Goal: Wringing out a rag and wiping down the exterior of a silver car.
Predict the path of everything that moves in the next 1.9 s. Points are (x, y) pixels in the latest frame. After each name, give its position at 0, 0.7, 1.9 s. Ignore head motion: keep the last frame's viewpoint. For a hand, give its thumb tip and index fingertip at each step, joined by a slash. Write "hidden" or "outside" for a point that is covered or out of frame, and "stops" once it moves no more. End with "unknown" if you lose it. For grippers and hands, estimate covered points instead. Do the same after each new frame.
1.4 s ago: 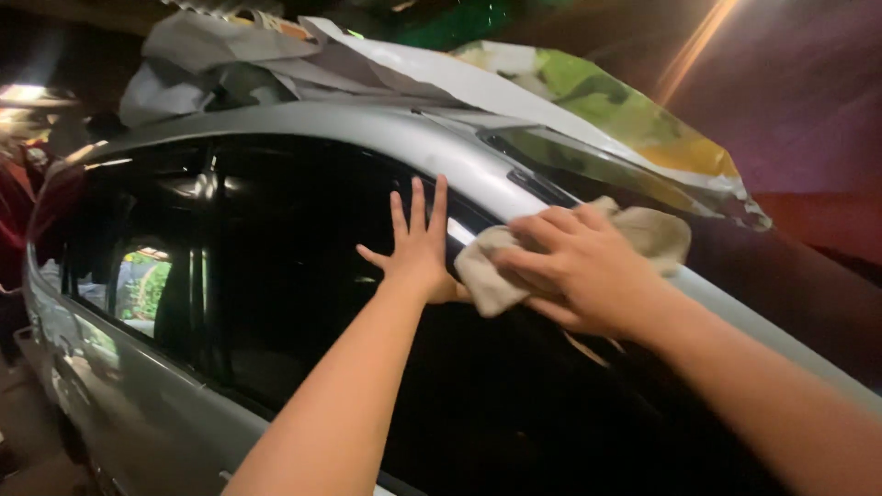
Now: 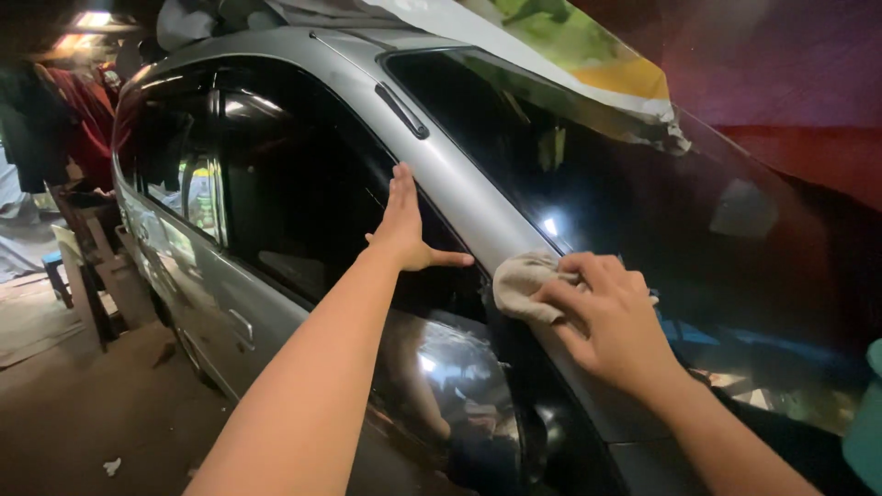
beige rag: (540, 287) (480, 210) (448, 207)
left hand: (468, 269)/(400, 164) (405, 254)/(401, 164) (369, 241)/(374, 147)
right hand: (549, 329)/(541, 306) (440, 222)/(424, 204) (457, 231)/(435, 209)

